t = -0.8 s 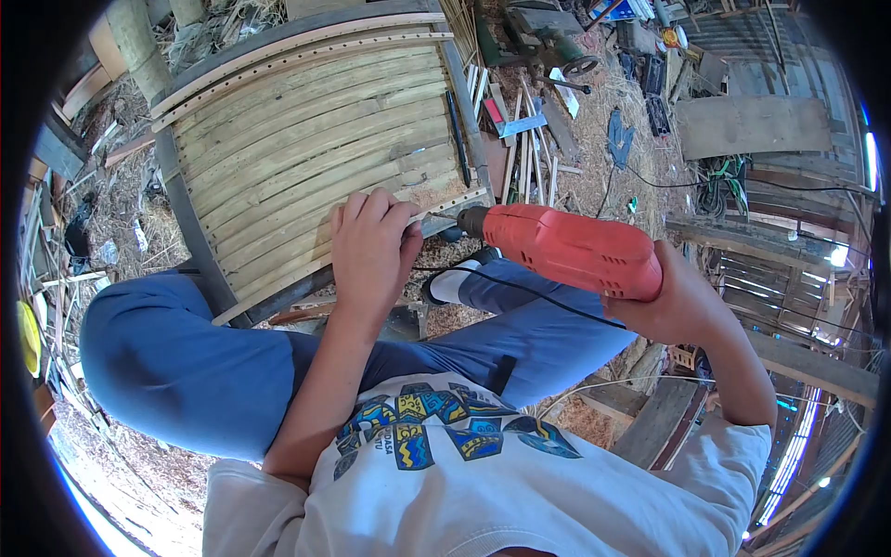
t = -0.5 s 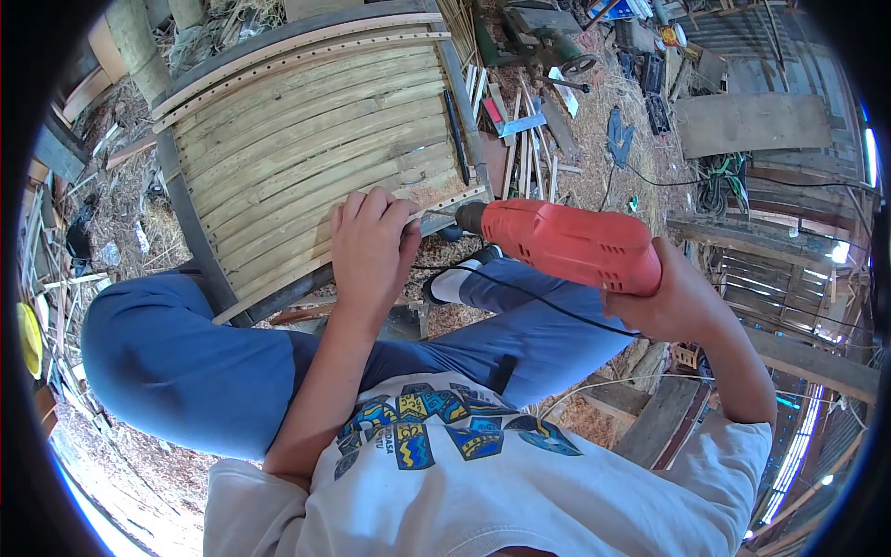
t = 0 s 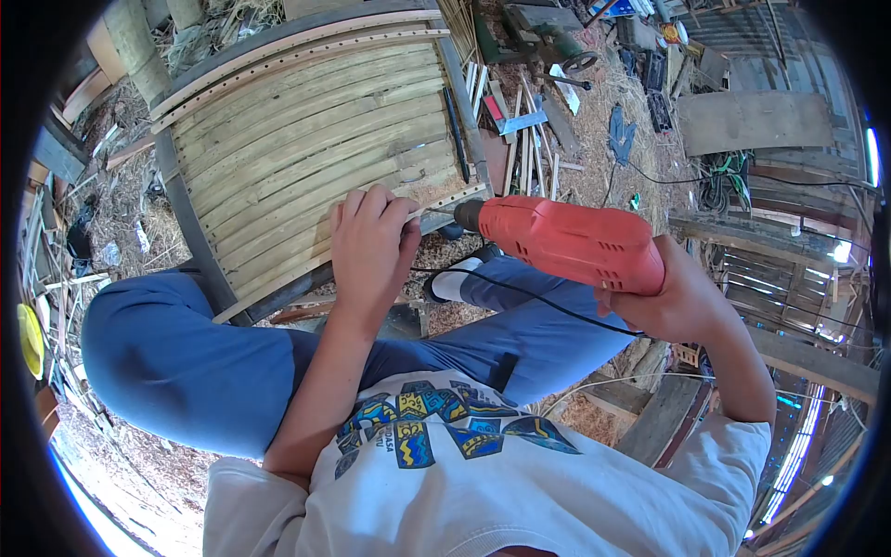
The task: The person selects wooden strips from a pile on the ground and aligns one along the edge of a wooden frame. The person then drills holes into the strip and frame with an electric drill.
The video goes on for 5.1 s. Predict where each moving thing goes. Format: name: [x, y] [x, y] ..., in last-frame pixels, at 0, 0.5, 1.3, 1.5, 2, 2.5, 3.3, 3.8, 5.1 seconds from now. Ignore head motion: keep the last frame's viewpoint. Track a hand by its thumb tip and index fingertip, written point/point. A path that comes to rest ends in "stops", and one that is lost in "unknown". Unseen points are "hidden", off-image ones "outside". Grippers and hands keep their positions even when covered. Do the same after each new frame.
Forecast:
red corded electric drill: [568, 241] [572, 239] [570, 241] [569, 239] [569, 241] [566, 232] [566, 231] [568, 223] [567, 223]
right hand: [606, 307]/[607, 293] [609, 302]/[607, 290] [606, 306]/[601, 290] [605, 303]/[600, 289] [606, 306]/[601, 294] [612, 288]/[620, 250] [609, 292]/[627, 248] [610, 287]/[622, 260] [616, 284]/[627, 240]

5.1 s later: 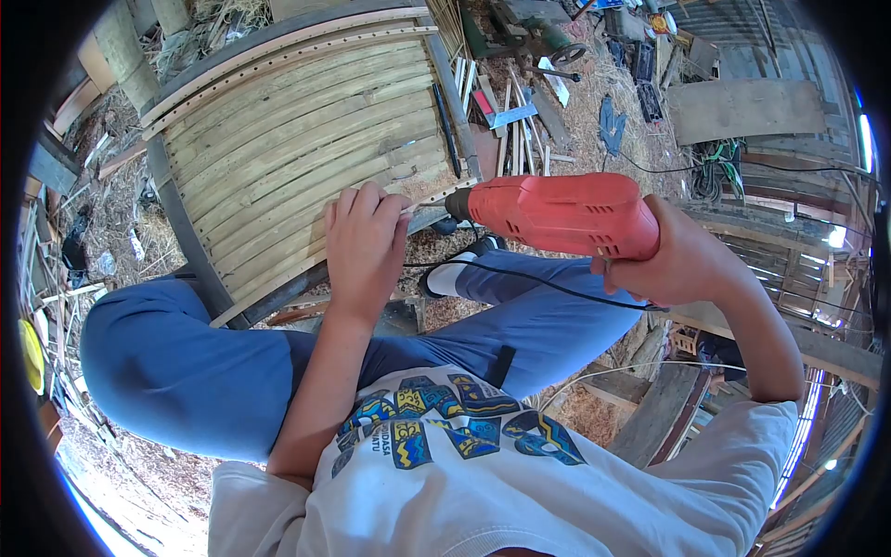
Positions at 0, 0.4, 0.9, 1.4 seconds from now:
right hand: [611, 273]/[620, 229] [603, 282]/[615, 253] [611, 278]/[614, 259] [607, 276]/[618, 246]

